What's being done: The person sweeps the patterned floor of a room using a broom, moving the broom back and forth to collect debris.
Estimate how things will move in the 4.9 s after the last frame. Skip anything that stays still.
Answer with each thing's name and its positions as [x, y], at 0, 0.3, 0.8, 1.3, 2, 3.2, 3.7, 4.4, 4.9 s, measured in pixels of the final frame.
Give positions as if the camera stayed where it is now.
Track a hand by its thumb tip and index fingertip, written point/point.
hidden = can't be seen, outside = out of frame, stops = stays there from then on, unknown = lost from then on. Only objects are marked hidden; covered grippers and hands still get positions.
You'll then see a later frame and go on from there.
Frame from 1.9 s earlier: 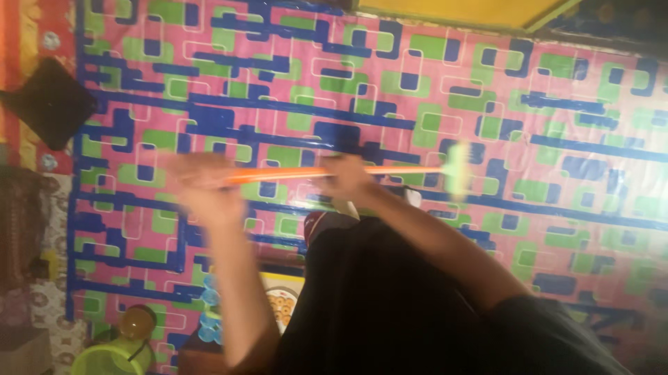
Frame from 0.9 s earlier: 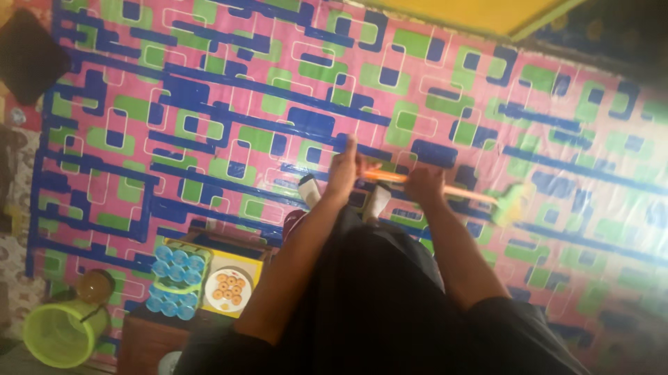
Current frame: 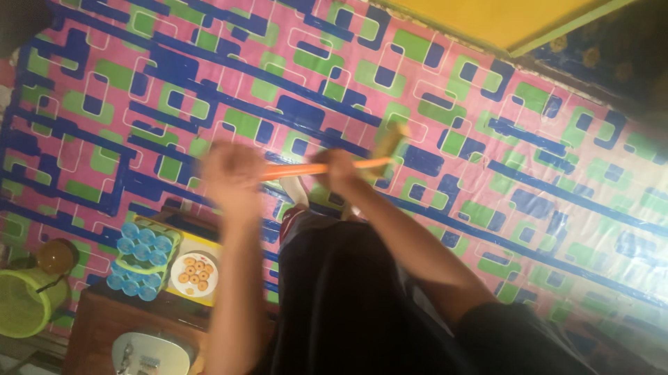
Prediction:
broom with orange handle and green head: [305, 169] [432, 185] [224, 198] [355, 179] [229, 116] [348, 116] [215, 57] [453, 139] [249, 58]
left hand: [226, 148]/[234, 165] [322, 143]/[324, 158] [40, 199]/[65, 209] [302, 166]/[303, 165] [47, 86]/[84, 107] [281, 60]/[282, 81] outside/[104, 34] [356, 90]/[361, 102] outside/[144, 30]
right hand: [317, 170]/[317, 168] [384, 178]/[385, 170] [235, 189]/[225, 185] [352, 183]/[356, 174] [239, 132]/[234, 113] [356, 127]/[361, 121] [220, 82]/[218, 80] [409, 134]/[413, 129] [246, 70]/[247, 66]

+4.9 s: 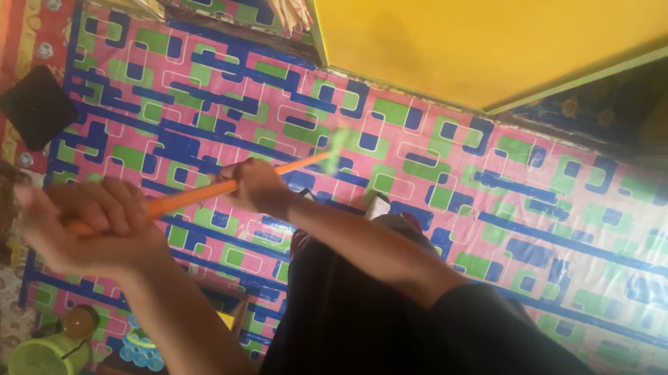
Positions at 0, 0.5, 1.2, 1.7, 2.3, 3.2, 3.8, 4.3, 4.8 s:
broom with orange handle and green head: [219, 189] [370, 186] [251, 192] [417, 191] [305, 160] [467, 130] [270, 99] [471, 135] [347, 97]
left hand: [45, 193]/[104, 213] [315, 171]/[323, 183] [117, 210]/[167, 209] [389, 193]/[390, 191] [213, 150]/[224, 164] [391, 113]/[398, 118] [223, 63]/[234, 89] [401, 121]/[404, 126] [319, 63]/[322, 82]
right hand: [223, 186]/[225, 179] [371, 190]/[368, 182] [261, 181]/[260, 182] [418, 184]/[419, 182] [305, 162]/[301, 154] [419, 132]/[434, 135] [281, 111]/[280, 103] [425, 143]/[422, 139] [355, 111]/[352, 105]

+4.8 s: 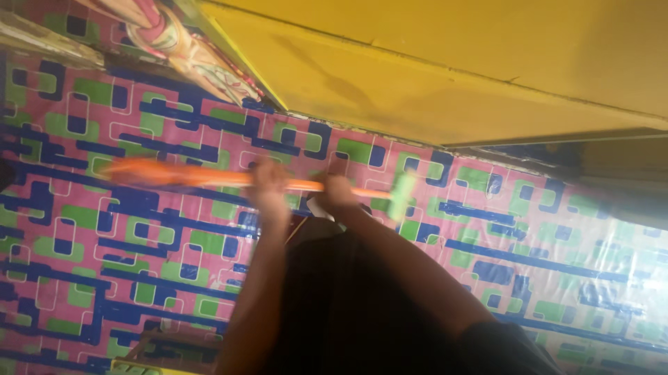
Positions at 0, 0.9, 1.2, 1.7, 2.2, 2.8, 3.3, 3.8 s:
broom with orange handle and green head: [303, 184] [315, 187] [381, 164] [268, 173] [327, 172] [424, 197] [336, 233] [506, 252]
left hand: [267, 163]/[272, 180] [336, 167]/[338, 183] [369, 150]/[375, 158] [63, 176]/[90, 203] [233, 163]/[247, 182] [354, 181]/[367, 184] [208, 343]/[244, 318] [494, 260]/[495, 268]
right hand: [313, 190]/[310, 183] [349, 178]/[347, 174] [385, 168]/[390, 158] [283, 163]/[280, 160] [338, 172]/[331, 167] [430, 198]/[431, 196] [331, 216]/[327, 211] [489, 234]/[489, 231]

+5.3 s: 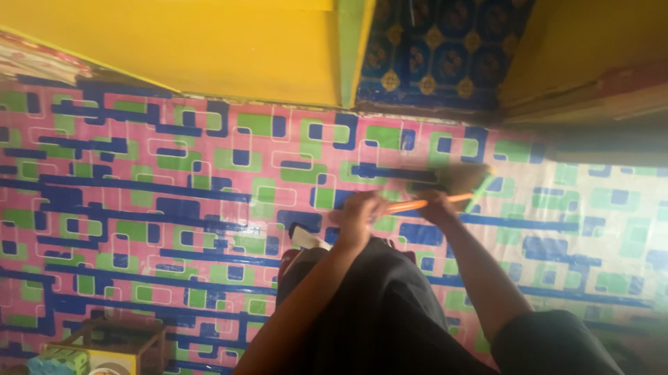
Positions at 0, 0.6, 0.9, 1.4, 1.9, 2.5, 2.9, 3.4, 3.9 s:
broom with orange handle and green head: [417, 204] [317, 198] [246, 221] [374, 216] [376, 196] [274, 230] [412, 209] [348, 205] [195, 267]
left hand: [372, 198]/[376, 215] [196, 204]/[208, 226] [128, 337]/[146, 331] [317, 231]/[324, 248] [283, 181]/[292, 185] [171, 309]/[202, 299] [352, 208]/[359, 206] [246, 190]/[264, 193] [34, 365]/[66, 359]
right hand: [413, 200]/[414, 197] [320, 199]/[323, 192] [252, 207]/[252, 208] [373, 206]/[372, 200] [389, 192]/[391, 181] [275, 215]/[275, 213] [410, 203]/[411, 202] [352, 201]/[354, 190] [215, 252]/[213, 249]

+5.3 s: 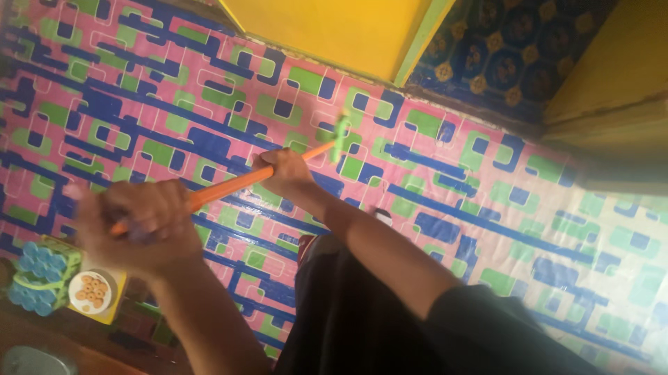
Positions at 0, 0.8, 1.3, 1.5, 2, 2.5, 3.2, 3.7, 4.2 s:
broom with orange handle and green head: [257, 176] [437, 223] [279, 202] [275, 183] [426, 199] [377, 184] [359, 195] [432, 227] [237, 237]
left hand: [68, 195]/[141, 229] [383, 183]/[394, 205] [146, 240]/[188, 254] [157, 187]/[190, 226] [390, 167]/[392, 188] [297, 155]/[305, 163] [303, 183]/[306, 191] [381, 212]/[389, 206] [122, 300]/[144, 316]
right hand: [257, 167]/[267, 170] [443, 224]/[442, 212] [283, 197]/[284, 195] [281, 185]/[278, 184] [424, 204]/[427, 199] [371, 180]/[382, 185] [362, 197]/[359, 195] [440, 223]/[442, 219] [238, 212]/[251, 220]

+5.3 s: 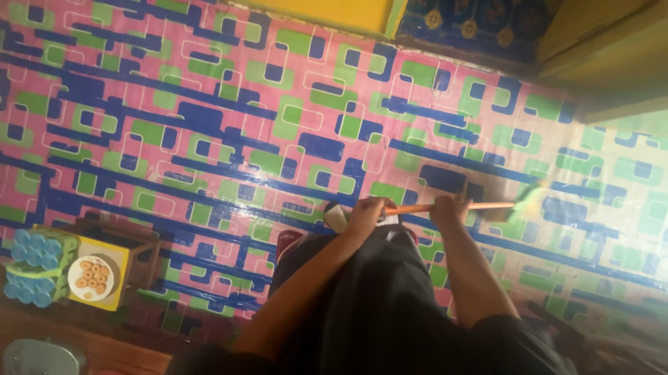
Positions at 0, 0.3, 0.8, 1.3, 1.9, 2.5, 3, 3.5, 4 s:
broom with orange handle and green head: [424, 207] [364, 173] [279, 182] [435, 195] [312, 203] [443, 186] [458, 202] [341, 214] [493, 199]
left hand: [383, 200]/[394, 207] [275, 139]/[284, 154] [173, 183]/[185, 213] [400, 172]/[397, 189] [167, 241]/[190, 267] [427, 167]/[426, 195] [396, 194]/[399, 189] [226, 265]/[263, 287] [462, 191]/[468, 209]
right hand: [432, 205]/[435, 204] [361, 172]/[365, 173] [276, 178]/[273, 169] [434, 196]/[435, 193] [304, 210]/[312, 200] [422, 186]/[417, 181] [446, 193]/[448, 194] [325, 210]/[319, 208] [473, 193]/[478, 186]

